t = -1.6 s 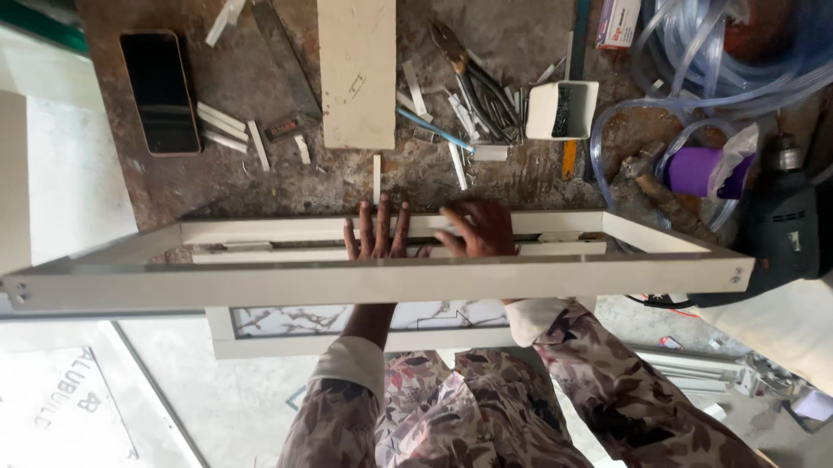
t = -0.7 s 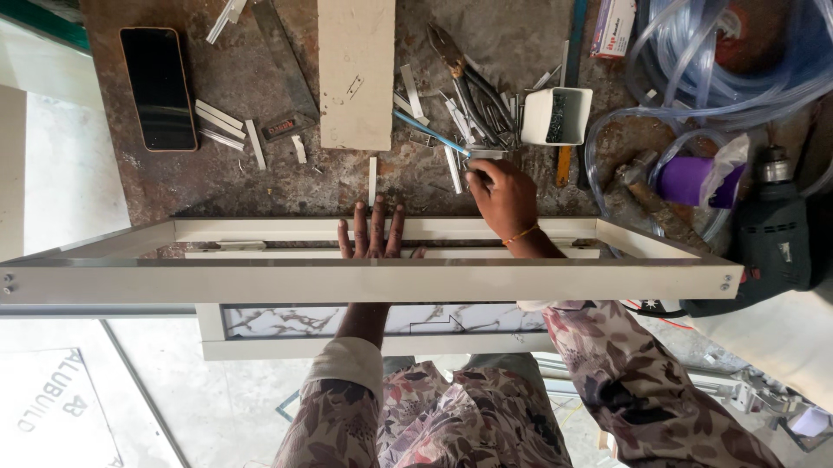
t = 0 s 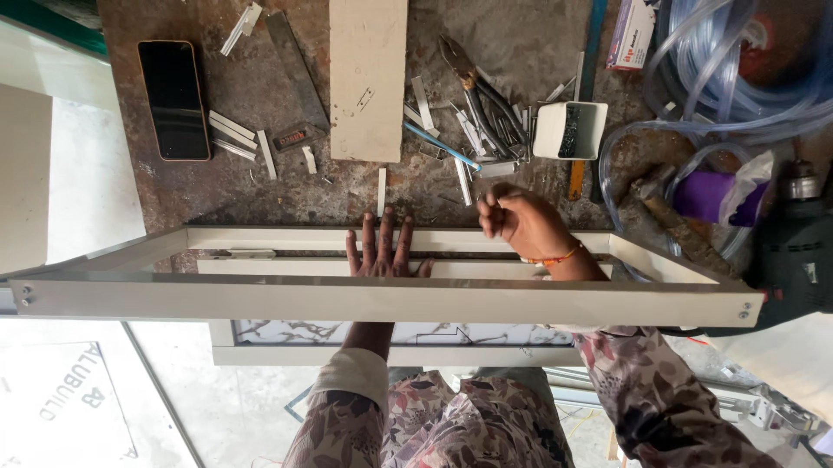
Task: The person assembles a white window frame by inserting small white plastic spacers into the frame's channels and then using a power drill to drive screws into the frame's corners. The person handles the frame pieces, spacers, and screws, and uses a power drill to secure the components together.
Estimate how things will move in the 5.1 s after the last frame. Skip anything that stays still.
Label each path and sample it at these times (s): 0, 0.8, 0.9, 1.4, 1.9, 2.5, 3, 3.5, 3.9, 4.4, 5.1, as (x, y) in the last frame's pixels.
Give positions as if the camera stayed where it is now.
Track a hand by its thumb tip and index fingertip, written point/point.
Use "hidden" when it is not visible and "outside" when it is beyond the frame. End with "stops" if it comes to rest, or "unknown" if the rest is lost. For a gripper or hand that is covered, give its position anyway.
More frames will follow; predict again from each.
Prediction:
dark green power drill: (794, 260) (794, 260) (794, 260) (794, 260) (794, 260) (794, 260) (794, 260) (794, 260) (712, 248) (774, 259) (748, 268)
white outer window frame: (388, 289) (385, 295) (387, 294) (386, 293) (383, 290) (368, 278) (343, 257) (329, 253) (326, 261) stops
white-framed marble-pattern panel: (397, 328) (399, 334) (398, 334) (400, 333) (398, 331) (376, 319) (361, 299) (354, 295) (350, 302) (352, 301) (359, 300)
left hand: (431, 260)/(407, 215) (428, 263)/(405, 219) (430, 262)/(405, 218) (432, 261)/(408, 218) (429, 262)/(406, 216) (408, 252)/(384, 211) (378, 243)/(354, 196) (369, 244)/(345, 198) (365, 242)/(346, 202) (368, 247)/(347, 202) (375, 244)/(355, 202)
right hand: (483, 203)/(480, 216) (428, 189)/(431, 181) (458, 156)/(455, 149) (469, 155)/(470, 152) (477, 185)/(473, 174) (493, 310)/(504, 322) (596, 252)/(596, 248) (669, 227)/(673, 224) (694, 183)/(689, 180) (733, 199)/(737, 191) (756, 206)/(754, 201)

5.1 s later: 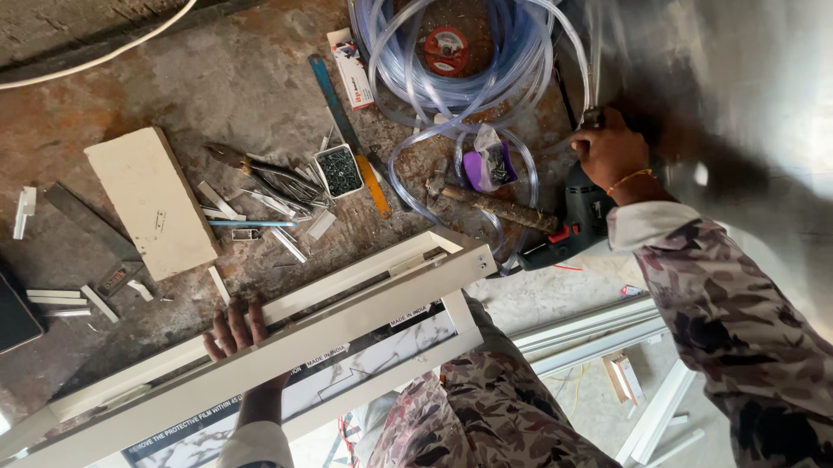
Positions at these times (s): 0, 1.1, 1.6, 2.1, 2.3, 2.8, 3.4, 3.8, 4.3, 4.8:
dark green power drill: (586, 202) (539, 155) stops
white outer window frame: (254, 361) (258, 372) (263, 375) (242, 349) (234, 336) (243, 319) (242, 318) stops
white-framed marble-pattern panel: (297, 383) (302, 393) (308, 393) (299, 378) (296, 360) (295, 363) (303, 362) stops
left hand: (292, 324)/(254, 296) (296, 325)/(257, 301) (298, 321)/(261, 300) (296, 317)/(258, 286) (287, 307)/(256, 279) (286, 302)/(251, 274) (298, 299)/(260, 271) (303, 295)/(265, 268) (305, 296)/(268, 271) (310, 294)/(271, 270)
right hand: (577, 147)/(575, 144) (481, 36)/(483, 32) unknown

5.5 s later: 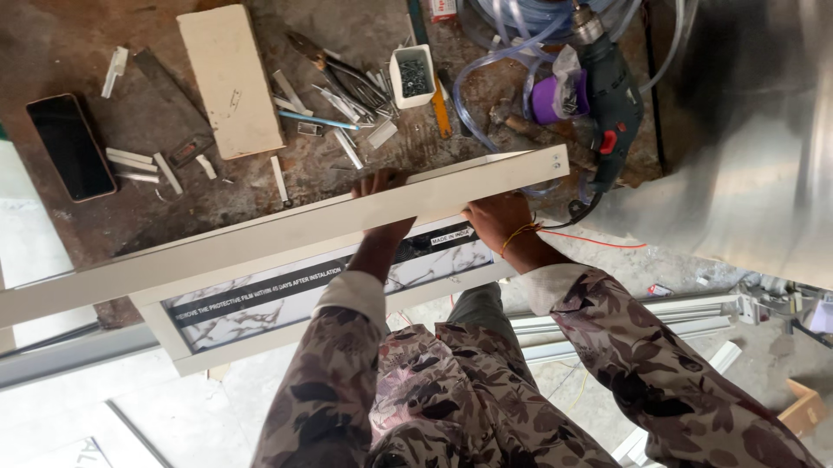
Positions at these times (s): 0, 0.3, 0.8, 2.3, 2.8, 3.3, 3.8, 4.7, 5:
white outer window frame: (286, 231) (290, 235) (282, 234) (304, 163) (326, 179) (338, 131) (372, 139) (379, 133) (363, 118)
white-framed marble-pattern panel: (328, 286) (322, 290) (314, 283) (394, 270) (428, 291) (398, 273) (413, 265) (417, 263) (398, 263)
left hand: (407, 191)/(405, 172) (413, 182)/(413, 170) (403, 187)/(401, 174) (332, 196)/(331, 188) (340, 189)/(337, 184) (357, 200)/(346, 192) (382, 192)/(367, 172) (384, 190)/(365, 163) (382, 187)/(368, 165)
right hand: (463, 214)/(470, 203) (458, 217)/(466, 205) (466, 228)/(485, 199) (478, 305)/(495, 268) (477, 332)/(492, 299) (475, 314)/(485, 284) (479, 309)/(485, 280) (480, 301)/(487, 275) (480, 287)/(485, 257)

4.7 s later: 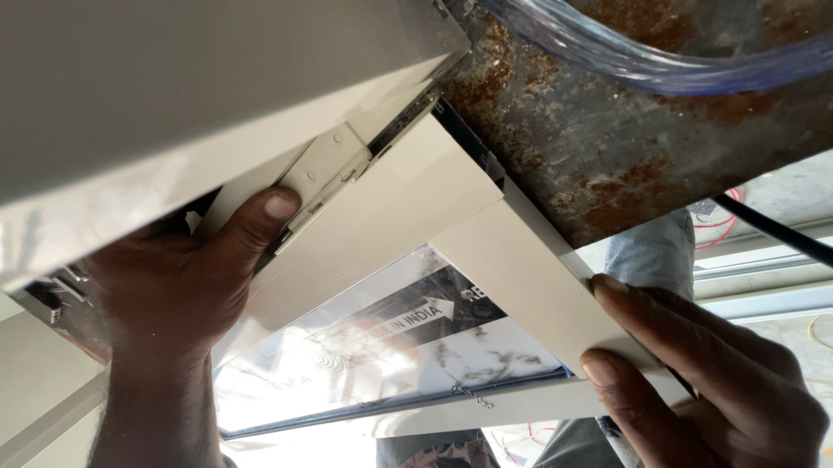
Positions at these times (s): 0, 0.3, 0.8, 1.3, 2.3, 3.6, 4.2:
white outer window frame: (182, 91) (161, 69) (223, 227) (281, 260) (285, 200) (367, 171) (370, 175)
white-framed marble-pattern panel: (384, 341) (356, 339) (354, 286) (350, 307) (358, 281) (399, 279) (404, 278)
left hand: (272, 204)/(220, 162) (302, 180)/(267, 144) (385, 125)/(364, 95) (409, 134)/(406, 105) (444, 53)/(420, 34) outside outside
right hand: (596, 359)/(611, 285) (584, 333)/(593, 247) outside outside unknown

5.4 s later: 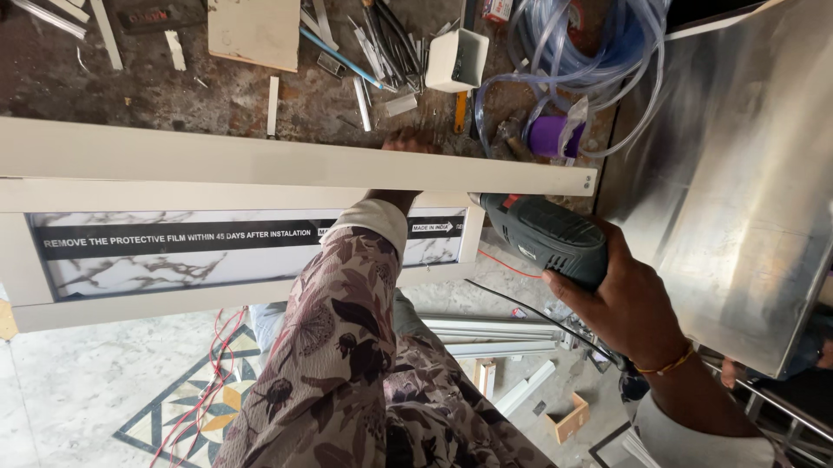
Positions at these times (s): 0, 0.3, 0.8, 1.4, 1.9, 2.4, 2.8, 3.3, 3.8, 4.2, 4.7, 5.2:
dark green power drill: (549, 237) (553, 239) (550, 239) (536, 242) (596, 327) (546, 159) (535, 120) (539, 138) (568, 120) (597, 129) (532, 115) (400, 98)
white outer window frame: (293, 162) (296, 164) (299, 167) (297, 172) (279, 162) (228, 148) (182, 149) (201, 165) (227, 152) (262, 133) (309, 160) (283, 166)
white-framed marble-pattern panel: (250, 250) (252, 252) (248, 253) (250, 254) (247, 246) (252, 240) (270, 240) (274, 245) (268, 240) (261, 234) (299, 262) (299, 262)
left hand: (438, 153)/(434, 145) (439, 157)/(437, 150) (440, 155)/(438, 153) (439, 155)/(435, 153) (420, 150)/(416, 136) (417, 154)/(417, 130) (426, 155)/(422, 144) (387, 130)/(386, 110) (300, 126)/(299, 120) (318, 119)/(314, 115) (327, 179)/(304, 137) (351, 243)/(346, 225)
right hand: (550, 278)/(589, 223) (555, 279)/(595, 225) (553, 280)/(593, 226) (536, 282)/(569, 222) (627, 364)/(617, 331) (575, 256)/(567, 197) (569, 187)/(530, 138) (582, 203)/(535, 142) (610, 188)/(543, 136) (633, 170)/(567, 120) (565, 161)/(519, 116) (443, 178)/(434, 117)

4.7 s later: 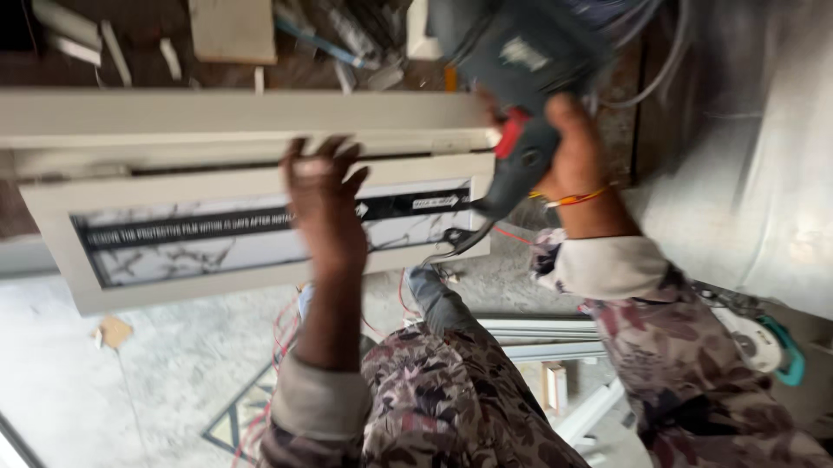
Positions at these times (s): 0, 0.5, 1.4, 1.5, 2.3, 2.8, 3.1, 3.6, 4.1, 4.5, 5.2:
dark green power drill: (521, 65) (374, 71) (334, 131) (336, 134) (415, 114) (460, 79) (453, 80) (443, 85) (443, 88) (466, 74) (558, 84)
white outer window frame: (254, 120) (248, 138) stops
white-framed marble-pattern panel: (273, 231) (273, 231) (273, 231) (273, 231) (273, 231) (273, 231) (273, 231) (273, 231) (273, 231) (273, 231) (322, 226)
small metal screw: hidden hidden hidden hidden hidden (212, 98) (240, 103) (216, 92) (221, 93) hidden hidden
left hand: (322, 164)/(305, 131) (379, 239)/(373, 222) (462, 181)/(468, 170) (465, 183)/(472, 171) (390, 191)/(387, 172) (188, 100)/(193, 93) (199, 80)/(205, 85) (187, 80)/(190, 92) (190, 75)/(195, 89) (124, 149)/(172, 146) (165, 162)/(98, 183)
right hand: (560, 104)/(512, 72) (432, 145)/(422, 89) (402, 198)/(380, 129) (403, 202)/(384, 133) (470, 158)/(448, 116) (509, 99)/(482, 59) (503, 105)/(476, 59) (494, 109)/(467, 64) (488, 112)/(464, 71) (513, 103)/(484, 64) (599, 116)/(565, 94)

